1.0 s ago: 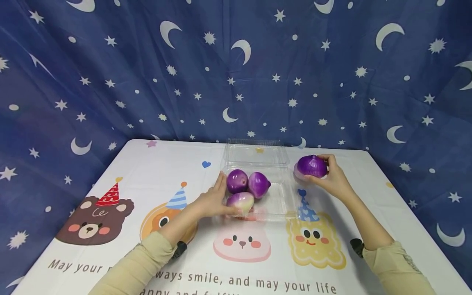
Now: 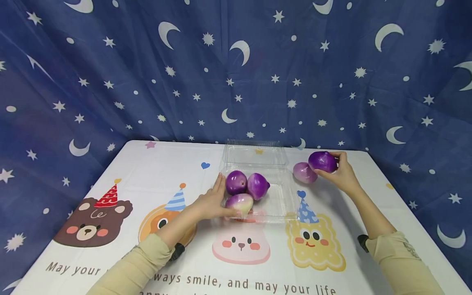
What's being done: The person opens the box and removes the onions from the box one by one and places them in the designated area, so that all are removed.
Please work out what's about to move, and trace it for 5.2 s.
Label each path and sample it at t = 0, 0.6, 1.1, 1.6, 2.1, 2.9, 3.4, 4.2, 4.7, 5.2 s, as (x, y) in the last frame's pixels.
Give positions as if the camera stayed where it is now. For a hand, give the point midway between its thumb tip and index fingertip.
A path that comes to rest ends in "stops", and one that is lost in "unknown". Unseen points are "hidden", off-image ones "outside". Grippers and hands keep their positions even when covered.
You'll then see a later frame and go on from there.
dark purple onion: (322, 162) (329, 164) (330, 166) (329, 170) (328, 172) stops
right hand: (324, 163) (329, 163) (331, 166) (330, 169) (329, 171) (330, 169) (326, 160) (296, 166) (277, 175) (266, 180)

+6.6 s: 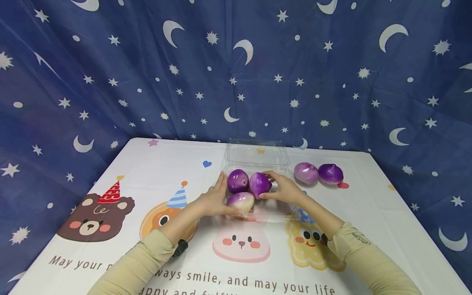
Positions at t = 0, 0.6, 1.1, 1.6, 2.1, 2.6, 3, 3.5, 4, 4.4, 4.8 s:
bright purple onion: (260, 184) (262, 181) (264, 178) (272, 177) (282, 178) (288, 183) (297, 184) (313, 179) (329, 171) (340, 168) (349, 162)
right hand: (260, 184) (262, 181) (265, 176) (271, 176) (283, 178) (289, 182) (299, 182) (315, 180) (331, 171) (341, 167) (349, 162)

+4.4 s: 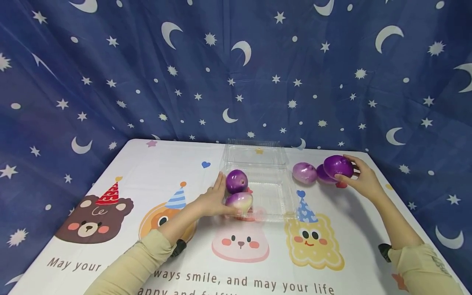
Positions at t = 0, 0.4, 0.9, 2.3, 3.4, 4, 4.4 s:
bright purple onion: (338, 167) (347, 162) (354, 166) (352, 174) stops
right hand: (339, 166) (347, 161) (356, 165) (354, 172) (310, 168) (270, 184) (259, 190)

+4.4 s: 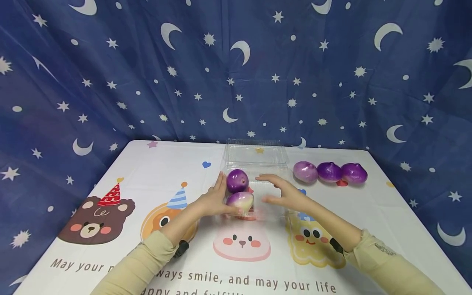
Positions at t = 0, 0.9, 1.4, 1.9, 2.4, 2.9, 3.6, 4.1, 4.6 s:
white and purple onion: (240, 202) (240, 202) (239, 202) (242, 200) (251, 192) (257, 183) (271, 175) (281, 167) (288, 165)
right hand: (259, 189) (242, 194) (239, 199) (242, 196) (253, 188) (260, 177) (277, 165) (286, 162) (290, 165)

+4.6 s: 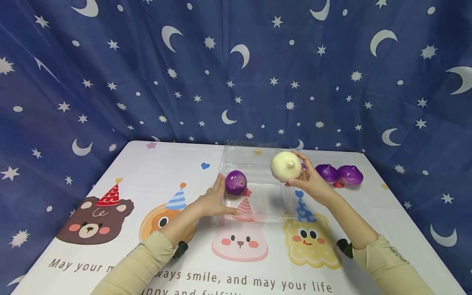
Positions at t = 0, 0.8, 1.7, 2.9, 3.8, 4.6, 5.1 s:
white and purple onion: (286, 166) (300, 175) (311, 185) (310, 195) stops
right hand: (288, 166) (301, 173) (314, 185) (311, 193) stops

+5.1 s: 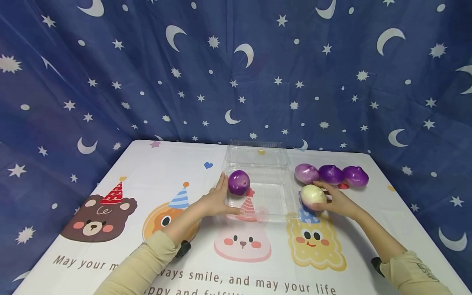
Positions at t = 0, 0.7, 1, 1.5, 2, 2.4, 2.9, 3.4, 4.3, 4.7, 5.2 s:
right hand: (312, 194) (308, 185) (300, 181) (281, 180) (270, 178) (262, 171) (250, 172) (242, 176) (236, 181) (239, 179) (242, 180)

